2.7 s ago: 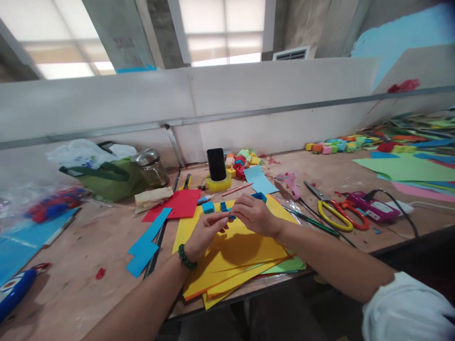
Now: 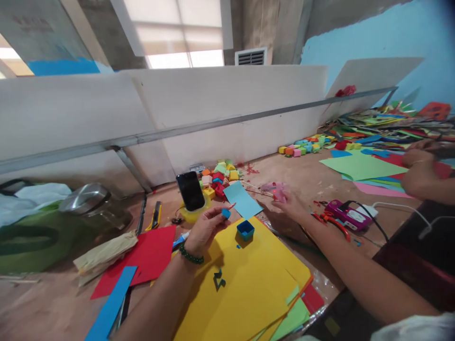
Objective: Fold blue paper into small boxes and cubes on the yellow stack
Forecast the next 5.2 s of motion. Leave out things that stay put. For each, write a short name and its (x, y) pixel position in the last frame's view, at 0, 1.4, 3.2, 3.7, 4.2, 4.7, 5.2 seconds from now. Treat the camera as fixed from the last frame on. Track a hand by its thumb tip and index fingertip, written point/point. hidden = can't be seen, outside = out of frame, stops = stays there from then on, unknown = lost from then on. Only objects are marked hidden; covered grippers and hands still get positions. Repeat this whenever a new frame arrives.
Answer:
blue accordion-folded paper strip: (225, 214) (227, 215) (213, 205) (227, 211) (246, 227) (232, 220) (207, 202)
pink hot glue gun: (277, 192) (271, 218) (277, 196) (274, 204) stops
left hand: (223, 211)/(221, 209) (216, 217)/(220, 220) (204, 206)/(210, 202) (208, 213)/(219, 206) (230, 227)/(245, 216) (229, 216)/(228, 214) (199, 205)/(197, 197)
right hand: (266, 199)/(272, 203) (255, 234)/(241, 218) (265, 201)/(276, 210) (288, 196)/(285, 188) (243, 228)/(237, 197) (252, 204)/(249, 188) (243, 181)/(243, 176)

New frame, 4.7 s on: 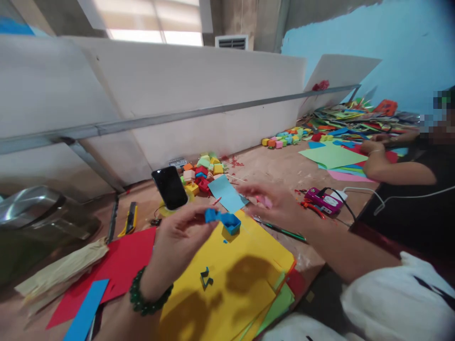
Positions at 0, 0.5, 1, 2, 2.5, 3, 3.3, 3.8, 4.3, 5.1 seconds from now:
blue accordion-folded paper strip: (216, 217) (188, 200) (172, 194) (218, 224) (235, 277) (235, 278) (235, 280) (232, 284) stops
larger blue paper box: (232, 224) (232, 224) (232, 224) (232, 224) (238, 274) (237, 274) (235, 277) (234, 282) stops
long wooden stick: (249, 181) (251, 181) (237, 218) (288, 217) (297, 227) (283, 254) (278, 258) (276, 266) (275, 270) (276, 271)
left hand: (212, 213)/(211, 210) (178, 203)/(176, 194) (166, 198)/(162, 189) (213, 233)/(216, 226) (225, 280)/(228, 270) (227, 276)/(229, 273) (227, 286)/(224, 265) (221, 285)/(226, 266) (229, 285)/(230, 268) (231, 281)/(230, 270)
right hand: (237, 197)/(233, 180) (227, 174)/(227, 168) (238, 210)/(234, 209) (279, 212)/(269, 227) (267, 240)/(263, 245) (251, 255)/(251, 269) (246, 258)/(248, 270) (245, 263)/(248, 273) (242, 260)/(242, 269) (243, 258)/(244, 269)

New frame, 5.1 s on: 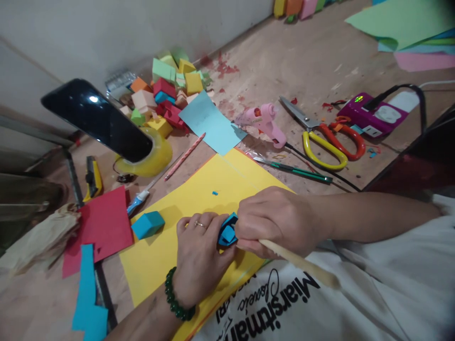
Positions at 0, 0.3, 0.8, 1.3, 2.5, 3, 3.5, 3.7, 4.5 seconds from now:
blue accordion-folded paper strip: (227, 234) (231, 232) (232, 235) (238, 225) (238, 208) (238, 208) (230, 210) (231, 222) hidden
larger blue paper box: (227, 231) (228, 231) (231, 231) (230, 229) (234, 211) (234, 211) (225, 212) (221, 225) (214, 273)
long wooden stick: (284, 253) (285, 255) (306, 242) hidden hidden hidden hidden hidden hidden
right hand: (233, 239)/(235, 246) (236, 235)/(235, 243) (237, 238)/(242, 242) (319, 142)/(293, 179) (246, 175)/(255, 172) (235, 228)/(221, 198) (228, 224)/(200, 191) (220, 226)/(184, 214) (209, 268)/(199, 235)

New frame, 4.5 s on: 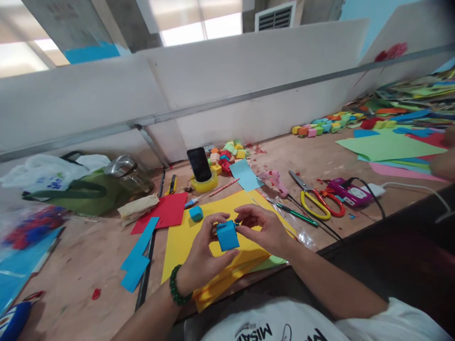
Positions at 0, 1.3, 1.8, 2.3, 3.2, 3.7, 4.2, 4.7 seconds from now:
blue accordion-folded paper strip: hidden (219, 217) (215, 217) (215, 220) (219, 222) (206, 220) (192, 226) (220, 241)
larger blue paper box: (227, 236) (212, 227) (209, 230) (210, 231) (212, 235) (198, 231) (176, 239) (210, 246)
pink hot glue gun: (272, 179) hidden (268, 221) (259, 229) (313, 194) (288, 166) (279, 181) (279, 181)
left hand: (229, 248)/(220, 221) (214, 219)/(208, 216) (209, 220)/(205, 215) (211, 223)/(206, 218) (213, 226)/(208, 220) (200, 223)/(197, 219) (182, 231)/(182, 221) (204, 244)/(203, 212)

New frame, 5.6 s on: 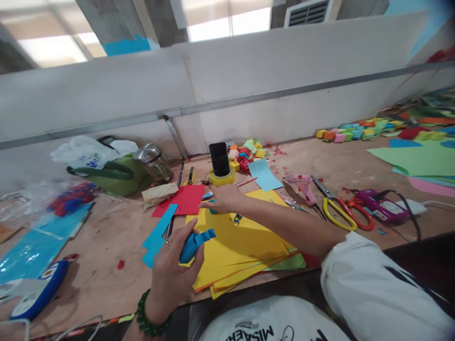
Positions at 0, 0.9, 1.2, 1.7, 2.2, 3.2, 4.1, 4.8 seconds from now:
blue accordion-folded paper strip: (207, 236) (241, 221) (237, 217) (246, 223) (248, 227) hidden hidden hidden
larger blue paper box: (189, 248) (229, 222) (223, 218) (238, 222) (242, 227) (248, 229) (242, 231) (244, 232)
smaller blue paper box: (212, 206) (252, 228) stops
long wooden stick: (294, 219) (294, 219) (294, 219) (294, 219) (297, 223) (293, 206) (274, 215) (274, 221)
left hand: (190, 240)/(192, 218) (226, 220)/(234, 197) (224, 216)/(226, 191) (231, 221)/(240, 195) (236, 226)/(244, 200) (238, 227)/(251, 202) (244, 229)/(240, 226) (241, 229)/(241, 226)
right hand: (192, 202)/(204, 190) (251, 234)/(246, 210) (273, 207)/(262, 200) (304, 213)/(300, 217) (302, 231)/(291, 227) (275, 212)/(267, 221) (257, 218)/(254, 224) (258, 224)/(255, 230)

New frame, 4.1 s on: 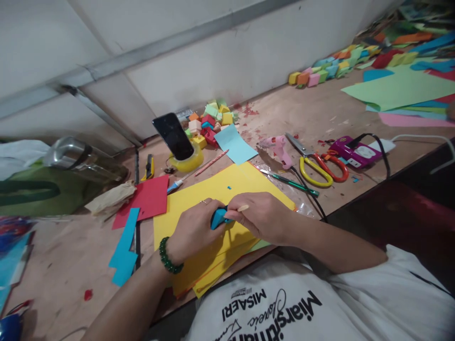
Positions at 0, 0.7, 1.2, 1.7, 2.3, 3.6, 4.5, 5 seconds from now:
larger blue paper box: (218, 219) (220, 219) (221, 218) (202, 193) (204, 201) (208, 199) (207, 198) (205, 201)
smaller blue paper box: (225, 216) (227, 211) (229, 215) (217, 188) (214, 199) (218, 197) (214, 201) (214, 202)
long wooden stick: (240, 209) (242, 216) (250, 219) (244, 186) (236, 174) stops
left hand: (220, 216)/(216, 214) (217, 217)/(217, 213) (220, 218)/(218, 213) (203, 193)/(203, 180) (180, 179)/(204, 189) (183, 187)/(204, 191) (180, 192)/(204, 189) (180, 190)/(205, 182)
right hand: (223, 215)/(224, 216) (225, 221)/(227, 223) (238, 221)/(234, 222) (247, 190)/(231, 183) (214, 209)/(206, 189) (218, 199)/(213, 185) (217, 206)/(210, 190) (217, 211)/(206, 196)

